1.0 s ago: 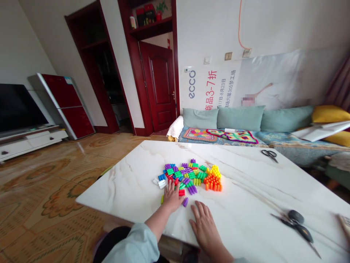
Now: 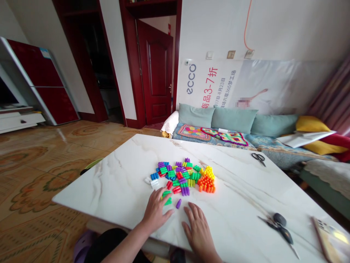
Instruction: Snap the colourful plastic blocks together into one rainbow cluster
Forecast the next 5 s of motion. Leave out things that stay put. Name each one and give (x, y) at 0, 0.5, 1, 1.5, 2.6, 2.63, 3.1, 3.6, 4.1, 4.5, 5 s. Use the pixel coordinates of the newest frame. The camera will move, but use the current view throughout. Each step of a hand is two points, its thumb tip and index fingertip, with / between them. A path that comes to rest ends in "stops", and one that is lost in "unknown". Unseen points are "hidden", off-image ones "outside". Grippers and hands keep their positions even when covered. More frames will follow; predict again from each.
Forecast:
purple four-peg block: (185, 191) (185, 191) (187, 189) (189, 192) (185, 180) (184, 179) (180, 176) (183, 171) (210, 175) (218, 174) (215, 171)
green peg block: (167, 197) (171, 193) (172, 188) stops
left hand: (172, 209)/(174, 193) (184, 210)/(178, 188) (181, 207)/(178, 189) (180, 205)/(179, 187) (180, 206)/(184, 199) stops
right hand: (185, 223)/(185, 208) (192, 208)/(188, 199) (187, 194)/(187, 187) (192, 196)/(189, 192) (186, 183)/(186, 181) (185, 183)/(186, 181) (180, 179)/(181, 178) (184, 173)/(183, 176) (211, 179)/(212, 179) (222, 175)/(220, 176) (216, 171)/(216, 174)

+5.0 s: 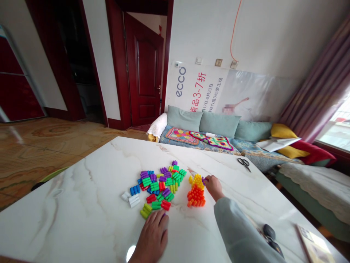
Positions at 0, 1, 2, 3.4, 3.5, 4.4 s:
small purple peg block: (144, 174) hidden (212, 185) (207, 183) stops
right hand: (205, 179)/(205, 183) (139, 182)/(140, 172) (208, 183)/(209, 184) (207, 185)/(207, 181) (207, 185)/(207, 181) (172, 162)/(170, 161)

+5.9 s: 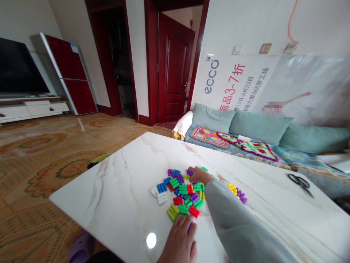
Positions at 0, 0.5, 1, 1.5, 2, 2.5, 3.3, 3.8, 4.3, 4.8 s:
purple two-peg block: (189, 172) (189, 173) (188, 172) (189, 175) (201, 198) (220, 235) stops
purple peg block: (195, 198) (195, 198) (195, 198) (195, 198) (203, 196) hidden hidden (215, 222) stops
purple peg block: hidden hidden hidden hidden (177, 178) (177, 178) (176, 178) (192, 183) (191, 176) (200, 204)
right hand: (192, 182)/(188, 171) (193, 180)/(189, 171) (191, 178)/(188, 172) (190, 176)/(188, 172) (199, 194)/(196, 193) (197, 202)/(192, 199) (181, 179)/(173, 176) (195, 189)/(188, 183) (193, 179)/(187, 174) (200, 191)/(197, 187)

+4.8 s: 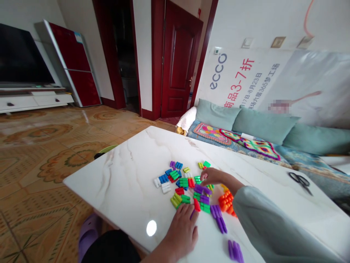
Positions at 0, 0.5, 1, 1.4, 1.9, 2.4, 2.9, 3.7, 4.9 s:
purple three-peg block: (236, 251) (236, 251) (236, 251) (236, 251) (236, 251) (236, 251) (236, 251) (255, 227) (246, 198)
small purple peg block: (173, 164) (175, 162) (176, 160) (176, 163) (219, 201) (216, 200) (213, 199) stops
left hand: (197, 229)/(201, 211) (191, 225)/(200, 212) (193, 227)/(198, 214) (192, 228)/(199, 212) (195, 227)/(200, 213) (195, 226)/(201, 214) (196, 226)/(201, 215) (195, 225)/(200, 213) (192, 223)/(199, 212)
right hand: (202, 183)/(199, 179) (170, 166)/(170, 161) (174, 167)/(171, 165) (179, 166)/(175, 161) (222, 212)/(215, 200) (207, 210)/(203, 193) (235, 242)/(235, 235) (253, 227)/(248, 221) (244, 200)/(246, 197)

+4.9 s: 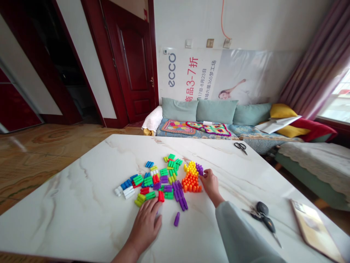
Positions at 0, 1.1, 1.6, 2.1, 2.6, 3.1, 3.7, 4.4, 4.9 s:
purple peg block: (179, 194) (179, 194) (176, 195) (176, 198) (173, 198) (205, 179) (205, 176) (197, 173) (201, 177)
right hand: (202, 176)/(204, 173) (181, 198)/(182, 197) (177, 197)/(176, 192) (176, 200)/(177, 195) (172, 201)/(172, 196) (203, 178)/(203, 180) (205, 178)/(204, 175) (197, 177)/(193, 173) (176, 191)/(172, 180)

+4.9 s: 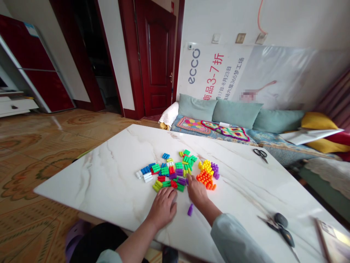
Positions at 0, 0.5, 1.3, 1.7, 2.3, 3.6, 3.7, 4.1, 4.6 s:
purple peg block: (182, 181) (182, 181) (182, 181) (182, 181) (182, 181) (186, 182) (189, 181) (222, 176) (220, 191)
small purple peg block: (189, 178) (189, 180) (217, 166) (222, 183) (218, 179) stops
right hand: (190, 185)/(187, 174) (189, 186)/(188, 181) (217, 171)/(216, 167) (223, 186)/(222, 183) (220, 180)/(221, 183) (184, 185)/(184, 180) (187, 182)/(186, 178) (219, 173)/(221, 174) (222, 185)/(225, 183)

